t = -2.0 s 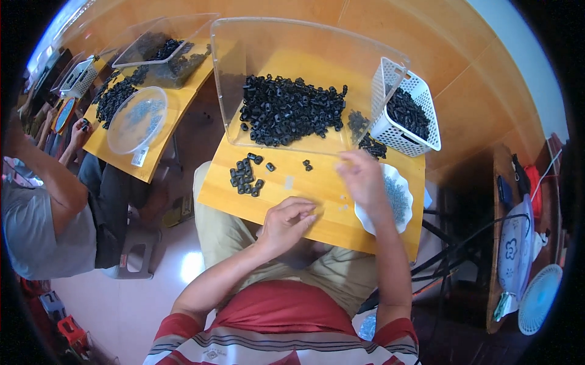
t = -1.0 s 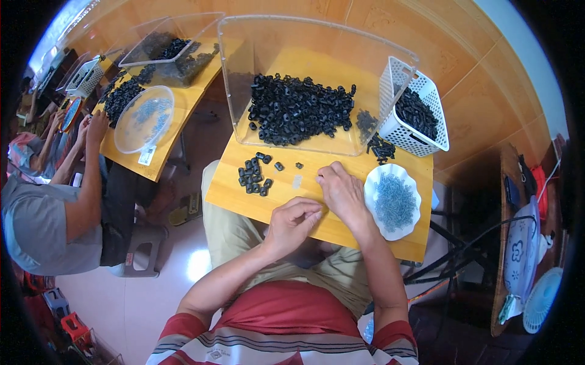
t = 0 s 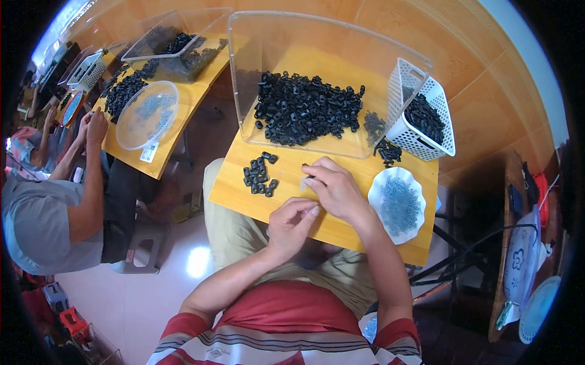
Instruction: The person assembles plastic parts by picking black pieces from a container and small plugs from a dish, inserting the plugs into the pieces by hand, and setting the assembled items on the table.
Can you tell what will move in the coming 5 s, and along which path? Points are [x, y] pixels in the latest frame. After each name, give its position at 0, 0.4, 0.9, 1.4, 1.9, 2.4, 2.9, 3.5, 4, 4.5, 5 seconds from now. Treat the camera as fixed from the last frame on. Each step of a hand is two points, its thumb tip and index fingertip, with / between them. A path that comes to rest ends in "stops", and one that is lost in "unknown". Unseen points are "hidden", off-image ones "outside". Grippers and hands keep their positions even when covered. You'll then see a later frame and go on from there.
black plastic housing: [309, 177] [328, 209] [330, 218] [334, 218] [334, 219] [337, 221] [338, 223] [339, 225] [338, 225] [337, 224] [361, 217]
left hand: [315, 211]/[315, 205] [320, 217]/[322, 208] [325, 224]/[328, 212] [330, 225]/[334, 213] [330, 225]/[334, 215] [334, 226]/[337, 216] [334, 229]/[339, 219] [335, 231]/[339, 220] unknown
right hand: [310, 181]/[307, 174] [329, 213]/[329, 206] [335, 223]/[337, 217] [385, 212]/[386, 203] [383, 211]/[382, 205] [383, 210]/[382, 204] [382, 209]/[384, 203] [383, 211]/[381, 204] [383, 213]/[382, 204] [384, 211]/[383, 205] [389, 211]/[390, 204]

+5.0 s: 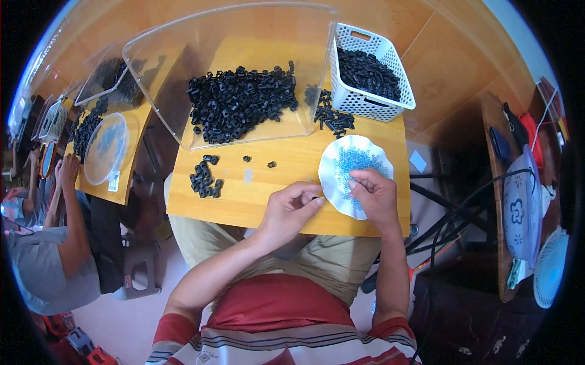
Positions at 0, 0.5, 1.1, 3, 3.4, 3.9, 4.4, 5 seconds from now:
black plastic housing: [315, 198] [343, 187] hidden [331, 195] [325, 202] [317, 204] [310, 206] [305, 211]
tiny blue spring: [352, 180] [349, 185] [352, 186] [340, 194] [333, 201] [325, 204] [318, 204] [316, 205]
left hand: [320, 201]/[319, 194] [344, 195]/[345, 188] unknown
right hand: [351, 184]/[350, 177] [352, 189]/[350, 178] [356, 191]/[357, 184] [345, 194]/[344, 194] [336, 201]/[338, 199] [328, 205]/[329, 205] [321, 204]/[322, 205] [319, 204]/[316, 206]

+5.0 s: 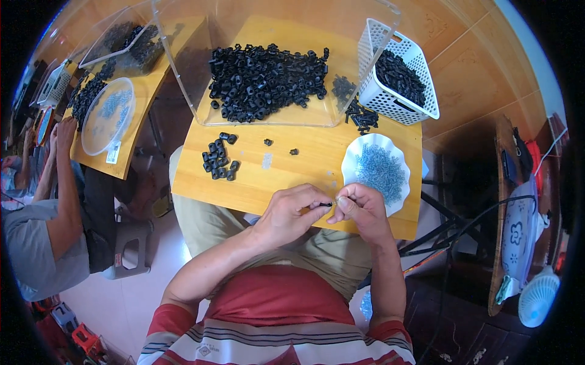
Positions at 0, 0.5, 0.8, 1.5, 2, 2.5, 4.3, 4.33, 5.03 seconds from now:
black plastic housing: [325, 204] [322, 205] [321, 207] [306, 200] [297, 200] [287, 190] [293, 194] stops
small black plastic plug: [294, 151] [294, 151] [294, 151] [294, 151] [294, 151] [294, 151] [300, 193] stops
left hand: [324, 209]/[329, 200] [321, 211]/[323, 202] [320, 213]/[320, 204] [305, 206]/[305, 195] [298, 206]/[295, 196] [287, 196]/[283, 188] [294, 198]/[293, 188] [294, 198]/[292, 188] [293, 197]/[289, 185]
right hand: [340, 199]/[336, 201] [336, 199]/[333, 200] [333, 202]/[329, 204] [310, 207]/[314, 195] [304, 196]/[302, 197] [296, 191]/[295, 181] [302, 195]/[301, 190] [302, 195]/[300, 191] [303, 190]/[295, 188]

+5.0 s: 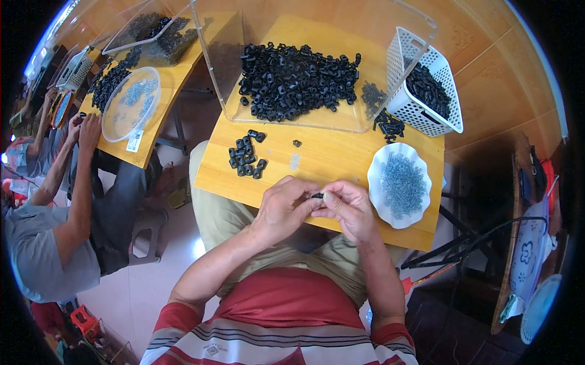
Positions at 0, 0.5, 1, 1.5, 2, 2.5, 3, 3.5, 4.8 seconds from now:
black plastic housing: [316, 195] [315, 200] [313, 203] [313, 206] [326, 194] [339, 182] [375, 121] hidden hidden
black plastic housing: [261, 164] [261, 164] [261, 164] [261, 164] [261, 164] [261, 164] [261, 164] [260, 166] [339, 210]
left hand: [317, 200]/[314, 188] [317, 206]/[317, 194] [314, 209]/[317, 199] [312, 212]/[314, 203] [314, 214]/[315, 204] [313, 211]/[313, 196] [309, 364]/[318, 359] outside [334, 215]/[338, 207]
right hand: [328, 194]/[320, 191] [325, 197]/[318, 196] [322, 200]/[317, 201] [321, 203]/[313, 202] [317, 202]/[317, 203] [338, 188]/[341, 185] [375, 132]/[379, 119] [273, 175]/[265, 159] [350, 213]/[351, 206]

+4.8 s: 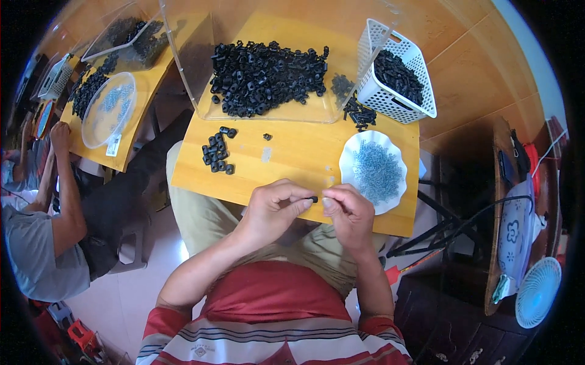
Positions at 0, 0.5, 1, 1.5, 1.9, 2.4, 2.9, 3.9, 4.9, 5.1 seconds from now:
small black plastic plug: [267, 137] [267, 137] [267, 137] [267, 137] [267, 137] [267, 137] [267, 137] [269, 140] [298, 204] [299, 207]
black plastic housing: [312, 199] [311, 197] [309, 194] [306, 191] [304, 189] [300, 187] [304, 190] [271, 189] [291, 205] [294, 208]
tiny blue spring: hidden hidden hidden [354, 179] [326, 192] [313, 197] hidden hidden hidden hidden
left hand: [308, 205]/[311, 196] [307, 202]/[308, 196] [303, 200]/[307, 192] [301, 198]/[308, 189] [305, 195]/[305, 189] [300, 192]/[300, 183] [297, 193]/[298, 184] [273, 195]/[272, 184] [292, 210]/[290, 201] [294, 212]/[292, 203]
right hand: [325, 201]/[325, 195] [359, 178]/[355, 169] [364, 178]/[359, 165] [354, 184]/[358, 178] [325, 196]/[327, 191] [312, 203]/[315, 197] [306, 197]/[310, 188] [273, 146]/[275, 140] [300, 206]/[298, 200] [301, 209]/[301, 204]

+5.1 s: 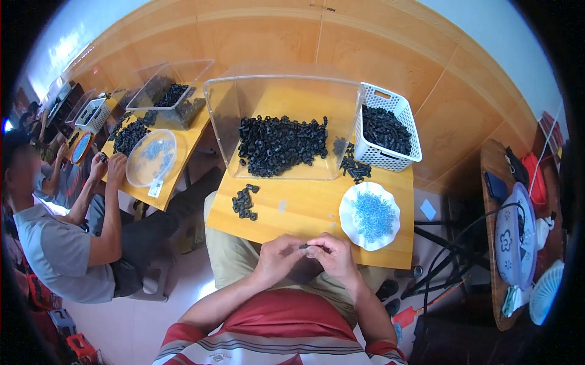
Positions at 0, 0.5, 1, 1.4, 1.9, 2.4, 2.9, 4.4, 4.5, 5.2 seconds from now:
black plastic housing: [303, 246] [307, 252] [316, 257] hidden hidden hidden hidden hidden hidden hidden
handful of black plastic pieces: hidden hidden hidden hidden hidden hidden hidden [306, 159] [306, 160] [310, 172]
left hand: [304, 251]/[301, 243] [307, 256]/[302, 247] [315, 261]/[316, 252] [319, 267]/[322, 259] [317, 271]/[321, 263] [320, 275]/[324, 266] [317, 264]/[317, 254] [300, 263]/[301, 257] stops
right hand: [309, 247]/[308, 243] [313, 251]/[308, 248] [321, 255]/[315, 253] [324, 259]/[322, 255] [323, 265]/[319, 265] [322, 265]/[323, 265] [342, 234]/[344, 227] [302, 166]/[306, 152] [302, 167]/[306, 153] [307, 176]/[305, 167]

